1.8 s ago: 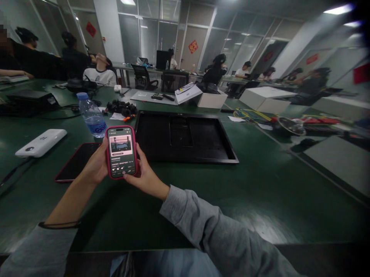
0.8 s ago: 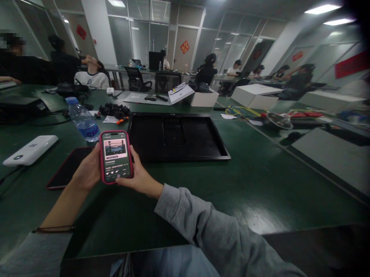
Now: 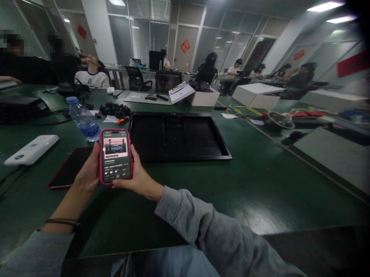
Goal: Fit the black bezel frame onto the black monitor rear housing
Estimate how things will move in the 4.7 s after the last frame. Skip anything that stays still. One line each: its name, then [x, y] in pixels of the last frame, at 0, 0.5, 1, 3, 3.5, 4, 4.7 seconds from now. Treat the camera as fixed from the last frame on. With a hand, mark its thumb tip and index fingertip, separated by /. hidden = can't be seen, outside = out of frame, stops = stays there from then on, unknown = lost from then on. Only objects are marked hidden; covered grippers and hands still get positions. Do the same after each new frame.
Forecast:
smartphone in pink case: [116, 157] [114, 156] [113, 157] hidden [55, 158] stops
black bezel frame: [177, 136] [177, 136] [177, 136] [177, 136] [176, 138] [168, 141] [168, 138]
black monitor rear housing: [177, 137] [177, 137] [177, 137] [177, 137] [176, 139] [167, 141] [167, 139]
right hand: [109, 192]/[132, 141] [106, 193]/[131, 140] [106, 194]/[130, 141] [214, 150]/[214, 143] [221, 145]/[224, 140] [215, 145]/[214, 140] [215, 145]/[214, 140]

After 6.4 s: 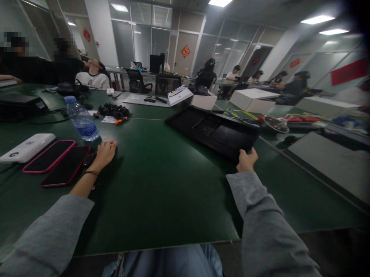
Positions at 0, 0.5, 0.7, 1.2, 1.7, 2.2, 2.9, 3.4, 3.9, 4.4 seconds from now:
black bezel frame: [213, 131] [223, 124] [228, 121] [245, 109] [168, 119] [164, 143] [169, 117] [167, 132] [165, 146] [167, 145]
black monitor rear housing: [213, 132] [229, 136] [236, 138] [261, 143] stops
left hand: [115, 143]/[116, 144] [107, 145]/[107, 145] [103, 143]/[103, 142] [109, 148]/[110, 143] [120, 140]/[106, 128] [118, 147]/[117, 142] [114, 138]/[107, 129] [117, 142]/[116, 136] [121, 149]/[122, 147] [130, 149]/[128, 142]

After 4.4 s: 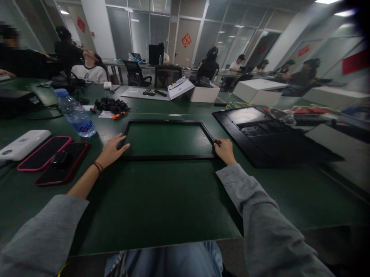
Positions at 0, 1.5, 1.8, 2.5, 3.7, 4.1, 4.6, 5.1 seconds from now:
black bezel frame: [166, 140] [175, 105] [169, 110] [165, 128] [166, 132] [166, 130] [166, 132] [165, 134]
black monitor rear housing: [267, 136] hidden [188, 126] hidden [165, 133] stops
left hand: [128, 145]/[126, 137] [130, 138]/[128, 135] [131, 139]/[128, 136] [133, 149]/[131, 146] [117, 140]/[113, 138] [115, 139]/[112, 137] [117, 141]/[114, 140] [118, 142]/[112, 142]

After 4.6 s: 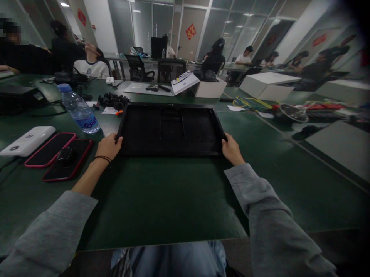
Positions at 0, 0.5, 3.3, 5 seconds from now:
black bezel frame: [171, 129] [170, 131] [217, 96] [175, 109]
black monitor rear housing: [171, 130] [170, 132] [270, 132] [270, 132]
left hand: [121, 138]/[118, 137] [122, 139]/[116, 139] [117, 132]/[114, 127] [124, 136]/[115, 125]
right hand: [222, 140]/[222, 133] [222, 140]/[221, 131] [247, 127]/[272, 111] [228, 133]/[235, 124]

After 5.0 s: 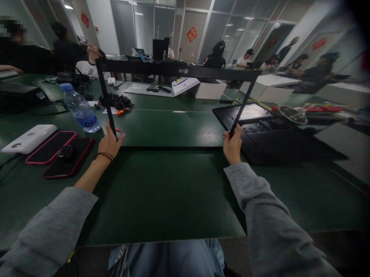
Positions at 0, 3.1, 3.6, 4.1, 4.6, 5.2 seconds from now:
black bezel frame: [175, 109] [179, 105] [178, 120] [184, 125] [173, 129] [171, 129]
black monitor rear housing: [269, 133] [178, 128] [171, 130] stops
left hand: [124, 135]/[115, 124] [133, 135]/[130, 131] [144, 143]/[142, 138] [148, 148]/[151, 144] [136, 138]/[132, 140] [124, 136]/[122, 133]
right hand: [226, 133]/[234, 124] [219, 141]/[222, 131] [234, 129]/[231, 129] [232, 137]/[235, 130] [223, 138]/[224, 131] [222, 138]/[224, 131]

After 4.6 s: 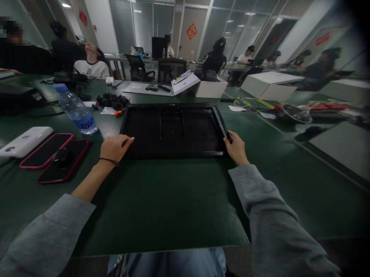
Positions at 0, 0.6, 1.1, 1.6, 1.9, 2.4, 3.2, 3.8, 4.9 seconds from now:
black bezel frame: [173, 130] [171, 129] [171, 130] [170, 130] [170, 130] [170, 130] [169, 132] [162, 132] [169, 132]
black monitor rear housing: [171, 131] [171, 131] [171, 131] [171, 131] [171, 131] [171, 131] [169, 132] [162, 133] [169, 133]
left hand: [133, 140]/[130, 142] [122, 138]/[119, 134] [121, 139]/[119, 135] [131, 137]/[119, 121] [143, 146]/[140, 134] [145, 148]/[138, 135] [124, 132]/[123, 128] stops
right hand: [224, 139]/[225, 131] [223, 139]/[225, 131] [220, 139]/[223, 132] [217, 134]/[233, 120] [195, 143]/[198, 130] [196, 145]/[195, 132] [220, 140]/[222, 130] [185, 109]/[193, 101] [224, 141]/[227, 132]

